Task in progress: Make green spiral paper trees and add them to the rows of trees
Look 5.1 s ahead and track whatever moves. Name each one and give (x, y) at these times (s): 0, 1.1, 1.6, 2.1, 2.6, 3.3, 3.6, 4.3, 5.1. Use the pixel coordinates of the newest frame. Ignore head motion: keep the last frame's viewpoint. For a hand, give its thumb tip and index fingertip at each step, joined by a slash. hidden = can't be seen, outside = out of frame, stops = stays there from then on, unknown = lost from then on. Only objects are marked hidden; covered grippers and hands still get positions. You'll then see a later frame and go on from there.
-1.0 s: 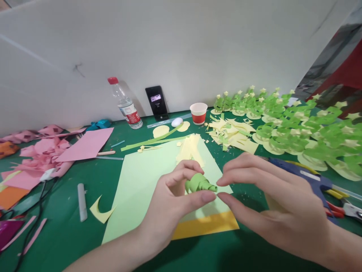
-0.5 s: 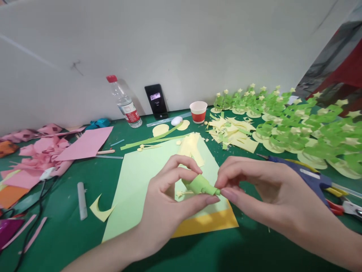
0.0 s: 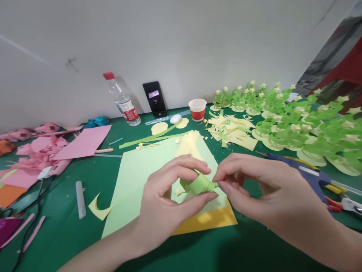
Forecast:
green paper spiral strip: (200, 184) (207, 186) (193, 196) (196, 188) (193, 180) (198, 178) (206, 181) (200, 184) (226, 154)
left hand: (214, 196)/(204, 194) (209, 182)/(211, 207) (208, 189)/(211, 206) (206, 185)/(211, 202) (204, 178)/(212, 180) (200, 177)/(209, 181) (197, 184)/(208, 188) (191, 196)/(221, 199) (194, 196)/(224, 201)
right hand: (222, 183)/(216, 192) (224, 171)/(213, 179) (211, 186)/(211, 196) (218, 170)/(218, 164) (215, 178)/(221, 184) (223, 181)/(218, 187) (222, 173)/(211, 182) (222, 165)/(211, 170) (293, 102)/(285, 94)

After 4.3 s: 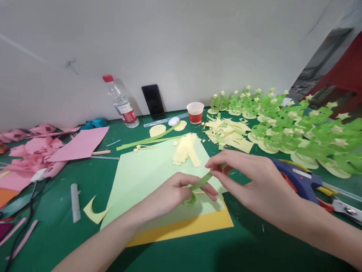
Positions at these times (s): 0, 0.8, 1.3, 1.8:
green paper spiral strip: (197, 187) (223, 157) (247, 137) hidden
left hand: (187, 199)/(218, 201) (191, 198)/(220, 203) (204, 194)/(213, 194) (188, 205)/(215, 196)
right hand: (218, 168)/(208, 172) (284, 109)/(276, 101) (343, 75)/(346, 51) unknown

